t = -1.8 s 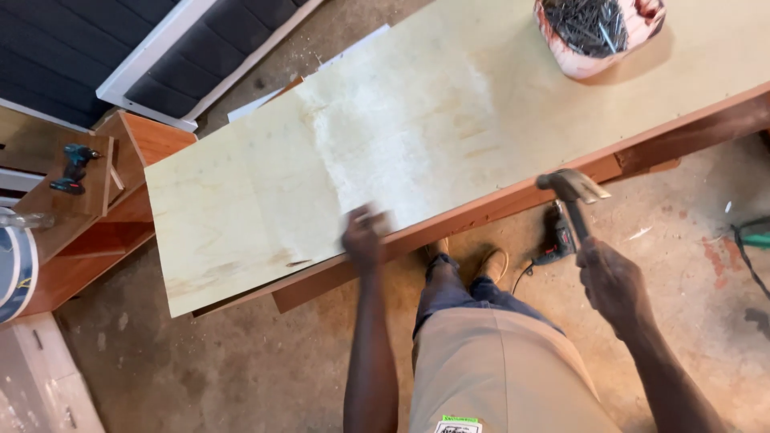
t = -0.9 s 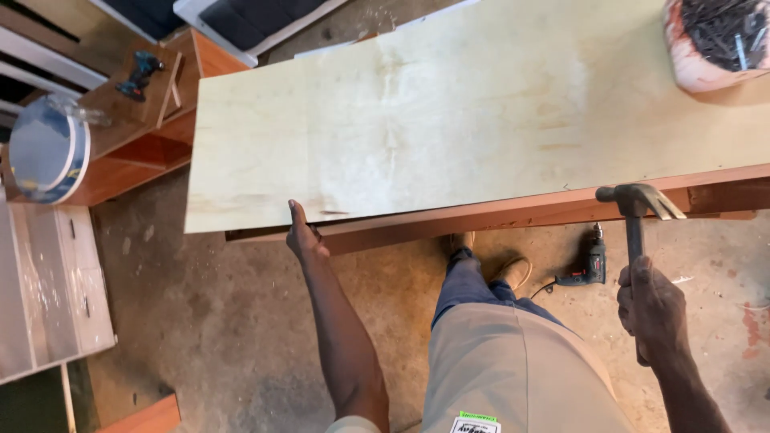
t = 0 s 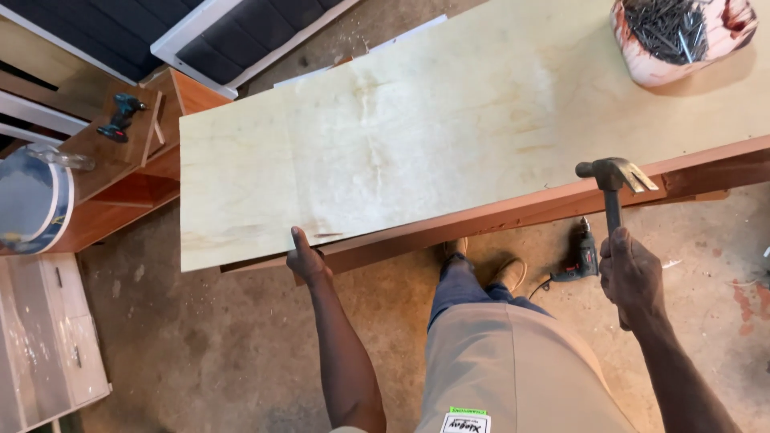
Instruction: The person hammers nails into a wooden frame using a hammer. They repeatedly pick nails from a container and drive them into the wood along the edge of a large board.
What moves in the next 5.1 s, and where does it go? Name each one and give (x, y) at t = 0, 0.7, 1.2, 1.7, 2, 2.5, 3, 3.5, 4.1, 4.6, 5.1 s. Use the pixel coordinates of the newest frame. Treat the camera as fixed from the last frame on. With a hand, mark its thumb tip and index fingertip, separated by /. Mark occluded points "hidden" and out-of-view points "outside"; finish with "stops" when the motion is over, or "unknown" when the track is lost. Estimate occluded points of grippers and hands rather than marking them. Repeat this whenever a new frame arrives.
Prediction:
claw hammer: (612, 209) (583, 208) (599, 202) (597, 213) (573, 232) (465, 276) (439, 281) (396, 280) (416, 273) (511, 279) (556, 285)
small steel nail: hidden hidden hidden hidden hidden hidden hidden hidden hidden (453, 234) (482, 201)
left hand: (294, 226)/(302, 251) (293, 227)/(306, 250) (293, 226)/(306, 249) (295, 226)/(306, 242) (313, 249)/(330, 253) (466, 267)/(481, 267) (440, 273)/(457, 268) (389, 269)/(409, 272) (390, 289)/(393, 293) (460, 235)/(463, 233) (481, 199)/(482, 195)
right hand: (624, 225)/(606, 259) (594, 225)/(588, 263) (608, 226)/(596, 260) (595, 233)/(595, 258) (566, 251)/(579, 276) (478, 299)/(498, 301) (450, 302)/(463, 303) (388, 304)/(403, 312) (398, 294)/(401, 304) (472, 290)/(478, 298) (520, 291)/(516, 307)

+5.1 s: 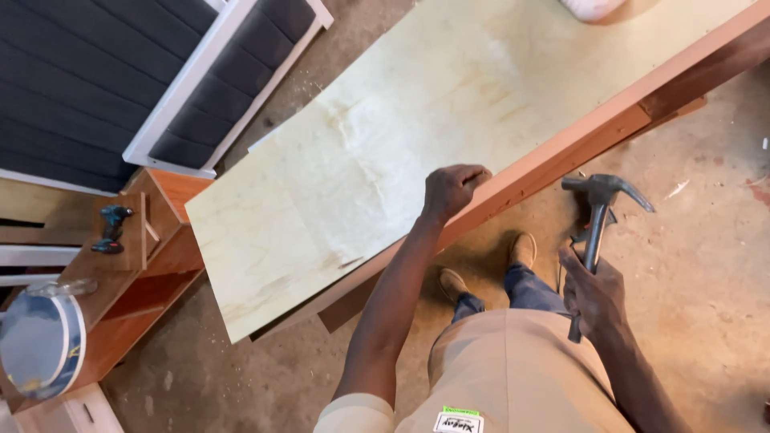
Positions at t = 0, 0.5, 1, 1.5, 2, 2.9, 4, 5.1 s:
claw hammer: (597, 226) (551, 213) (518, 200) (522, 192) (569, 208) (539, 201) (519, 194) (450, 263)
large pale plywood sheet: (427, 114) (427, 114) (427, 114) (427, 114) (424, 123) (415, 124) (414, 127) (408, 129)
left hand: (489, 173)/(488, 170) (486, 173)/(486, 171) (485, 175)/(486, 171) (484, 172)/(485, 169) (280, 290)/(302, 309) (265, 302)/(288, 318) (280, 298)/(298, 308) (401, 273)/(416, 265)
right hand: (563, 245)/(565, 263) (539, 228)/(538, 251) (522, 214)/(532, 240) (533, 205)/(535, 239) (577, 218)/(569, 255) (548, 213)/(544, 250) (529, 208)/(537, 235) (447, 288)/(461, 283)

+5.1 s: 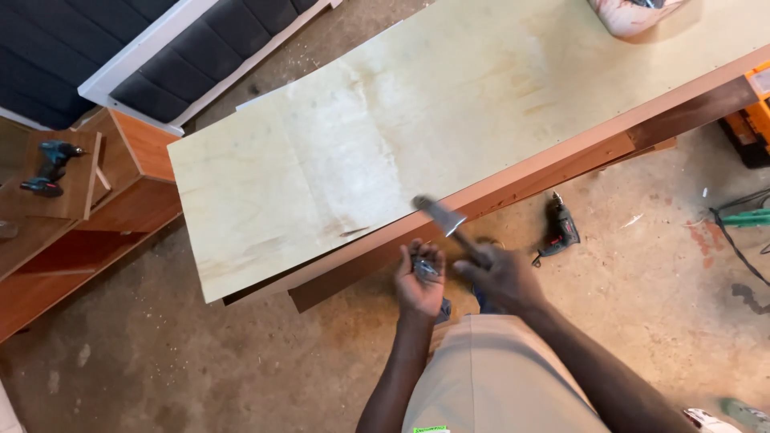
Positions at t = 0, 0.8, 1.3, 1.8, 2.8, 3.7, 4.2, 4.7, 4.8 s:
claw hammer: (463, 241) (461, 246) (477, 228) (478, 228) (509, 217) (497, 204) (534, 224) (507, 223) (506, 223)
large pale plywood sheet: (439, 102) (439, 102) (439, 102) (439, 102) (439, 102) (439, 102) (439, 102) (423, 112) (427, 113)
handful of small nails: (425, 268) (462, 272) (441, 262) hidden hidden hidden hidden hidden hidden
small steel nail: hidden hidden hidden (475, 252) (460, 183) stops
left hand: (402, 249)/(418, 243) (451, 242)/(468, 243) (460, 244)/(464, 244) (478, 257)/(474, 254) (459, 183)/(459, 181) (456, 186)/(456, 183) (177, 259)/(192, 287) (198, 255)/(184, 283) (204, 257)/(190, 286)
right hand: (458, 264)/(471, 263) (466, 273)/(474, 274) (476, 256)/(487, 274) (478, 251)/(495, 270) (509, 235)/(510, 269) (504, 218)/(503, 249) (543, 235)/(539, 276) (519, 235)/(515, 271) (517, 235)/(511, 272)

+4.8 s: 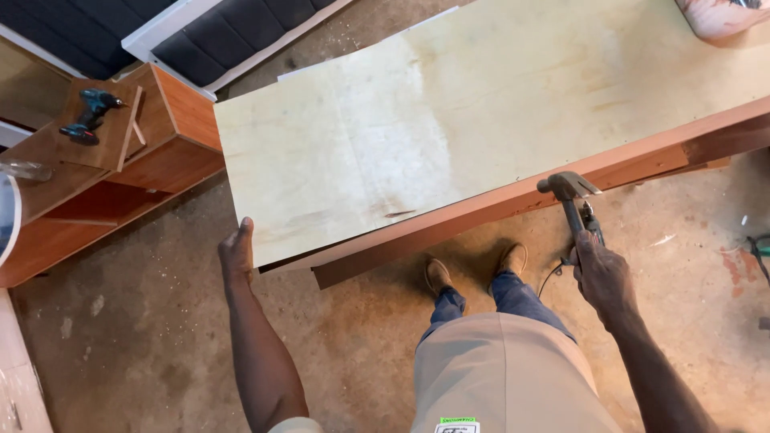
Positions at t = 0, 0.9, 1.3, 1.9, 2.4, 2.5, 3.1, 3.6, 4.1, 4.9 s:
claw hammer: (574, 216) (553, 201) (554, 193) (533, 220) (470, 241) (472, 234) (458, 217) (436, 228) (491, 263) (531, 248)
large pale plywood sheet: (487, 99) (489, 100) (488, 96) (471, 105) stops
handful of small nails: hidden hidden hidden (317, 286) (440, 255) (451, 254) (426, 244) hidden hidden hidden
small steel nail: hidden hidden hidden hidden hidden hidden hidden (420, 258) (468, 199) (472, 192)
left hand: (249, 221)/(233, 247) (252, 225)/(254, 248) (251, 226)/(255, 247) (286, 266)/(301, 276) (417, 233)/(433, 229) (423, 227)/(439, 228) (401, 223)/(423, 221) (409, 258)/(410, 253) (460, 204)/(464, 201) (474, 191)/(474, 190)
right hand: (584, 230)/(573, 267) (555, 215)/(565, 247) (556, 209)/(561, 243) (517, 248)/(538, 269) (471, 269)/(485, 268) (472, 260)/(490, 264) (448, 246)/(458, 255) (418, 252)/(424, 265) (464, 281)/(467, 291) (507, 262)/(508, 280)

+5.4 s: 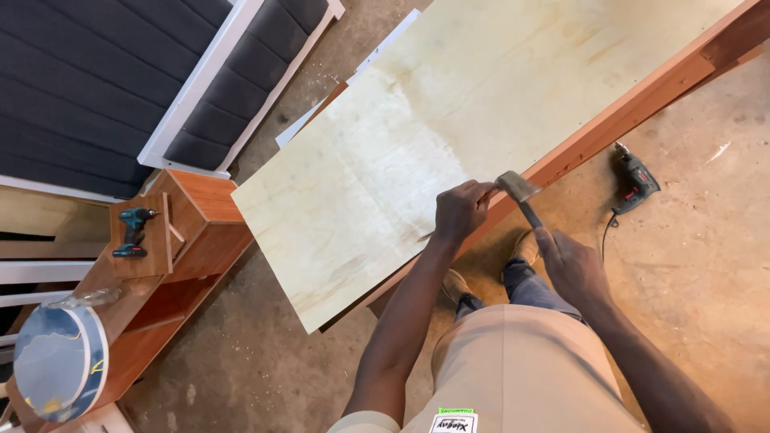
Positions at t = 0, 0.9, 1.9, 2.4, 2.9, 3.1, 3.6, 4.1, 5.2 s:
claw hammer: (531, 214) (532, 174) (463, 278) (421, 285) (418, 287) (419, 288) (417, 289) (471, 258) (502, 251)
large pale plywood sheet: (457, 111) (455, 112) (454, 152) (431, 140) (434, 141) (435, 142) (433, 141) (440, 135) (442, 138)
left hand: (498, 190)/(494, 189) (265, 265)/(275, 284) (292, 127)/(280, 149) (307, 133)/(308, 137) (298, 131)/(297, 131) (296, 128)/(295, 129) (294, 133)/(290, 132) (295, 134)/(292, 142) (294, 133)/(295, 139)
right hand: (543, 230)/(545, 255) (499, 197)/(512, 214) (448, 258)/(437, 269) (402, 273)/(397, 280) (391, 272)/(395, 290) (393, 272)/(398, 292) (390, 274)/(396, 295) (451, 256)/(440, 275) (487, 259)/(475, 270)

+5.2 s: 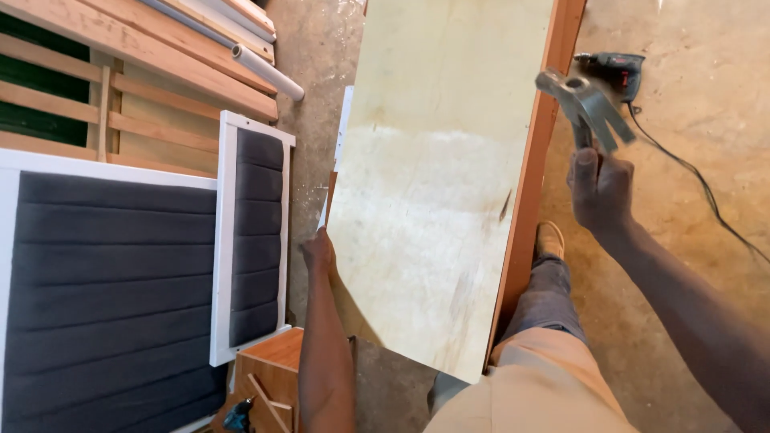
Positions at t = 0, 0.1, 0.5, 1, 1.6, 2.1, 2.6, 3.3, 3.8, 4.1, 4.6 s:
claw hammer: (584, 135) (552, 150) (544, 144) (595, 211) (503, 265) (512, 267) (560, 240) (598, 232) (551, 193) (553, 191) (545, 196)
handful of small nails: hidden hidden hidden hidden (467, 287) (472, 280) (490, 261) hidden hidden hidden hidden
small steel nail: hidden hidden hidden hidden hidden hidden (529, 263) (514, 171) stops
left hand: (322, 228)/(325, 235) (323, 235)/(325, 229) (324, 221)/(323, 235) (303, 232)/(317, 246) (443, 256)/(465, 244) (451, 250)/(474, 248) (531, 264)/(527, 251) (509, 170)/(512, 171) stops
right hand: (578, 150)/(574, 179) (563, 157)/(573, 174) (548, 151)/(565, 178) (566, 226)/(589, 254) (485, 294)/(498, 287) (488, 282)/(494, 285) (534, 258)/(537, 261) (577, 237)/(577, 255) (556, 208)/(542, 231) (560, 203)/(547, 228) (547, 205)/(555, 233)

